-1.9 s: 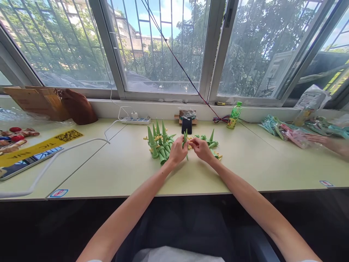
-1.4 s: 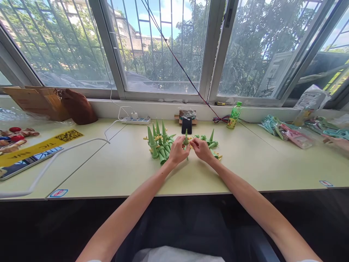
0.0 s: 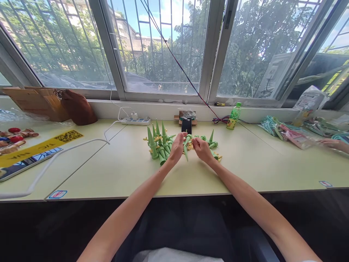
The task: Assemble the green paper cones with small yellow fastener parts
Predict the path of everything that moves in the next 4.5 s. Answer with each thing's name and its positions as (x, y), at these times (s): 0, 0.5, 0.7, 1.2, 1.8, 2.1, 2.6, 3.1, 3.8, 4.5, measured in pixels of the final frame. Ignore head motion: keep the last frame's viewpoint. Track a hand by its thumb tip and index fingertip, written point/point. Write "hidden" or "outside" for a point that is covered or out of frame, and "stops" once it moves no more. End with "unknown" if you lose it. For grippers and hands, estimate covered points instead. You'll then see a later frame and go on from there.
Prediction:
left hand: (182, 134)/(188, 135) (190, 138)/(186, 139) (191, 140)/(186, 139) (191, 143)/(190, 137) (188, 137)/(188, 138) (184, 134)/(185, 143) (182, 132)/(186, 144) (189, 138)/(190, 143) (192, 142)/(189, 135) (191, 144)/(191, 137)

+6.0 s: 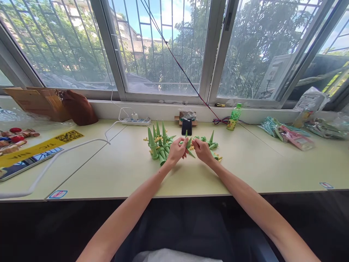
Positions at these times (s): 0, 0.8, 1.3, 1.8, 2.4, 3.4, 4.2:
left hand: (189, 138)/(189, 144) (194, 145)/(190, 140) (194, 143)/(191, 138) (187, 136)/(187, 145) (189, 137)/(188, 144) (194, 144)/(190, 138) (194, 143)/(190, 141)

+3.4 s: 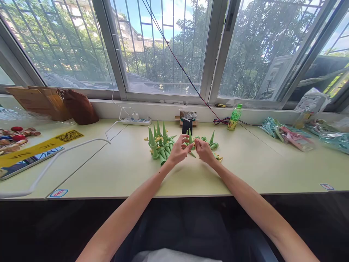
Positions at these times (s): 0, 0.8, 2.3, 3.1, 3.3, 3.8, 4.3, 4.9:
left hand: (194, 144)/(190, 138) (194, 143)/(191, 141) (192, 142)/(187, 144) (188, 136)/(188, 141) (189, 138)/(188, 143) (192, 139)/(190, 144) (194, 143)/(191, 141) (196, 147)/(192, 140)

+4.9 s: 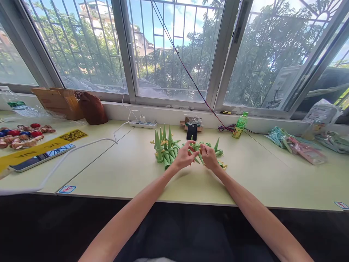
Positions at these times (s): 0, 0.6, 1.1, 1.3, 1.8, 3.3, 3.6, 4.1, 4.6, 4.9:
left hand: (201, 153)/(197, 145) (199, 154)/(197, 145) (196, 154)/(196, 143) (197, 153)/(195, 144) (197, 151)/(192, 147) (198, 148)/(195, 145) (198, 149)/(195, 143) (198, 147)/(197, 143) (196, 143)/(198, 148) (196, 143)/(196, 148)

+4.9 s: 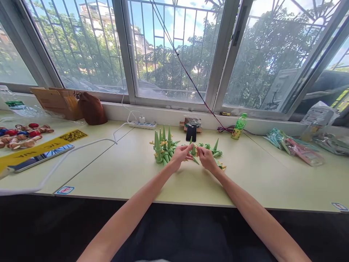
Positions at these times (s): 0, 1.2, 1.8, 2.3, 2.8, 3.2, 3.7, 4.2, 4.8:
left hand: (195, 144)/(195, 149) (201, 155)/(194, 148) (202, 156)/(194, 158) (201, 156)/(192, 156) (193, 142)/(196, 151) (193, 144)/(198, 152) (195, 145)/(195, 150) (198, 147)/(194, 146) (198, 148)/(195, 144)

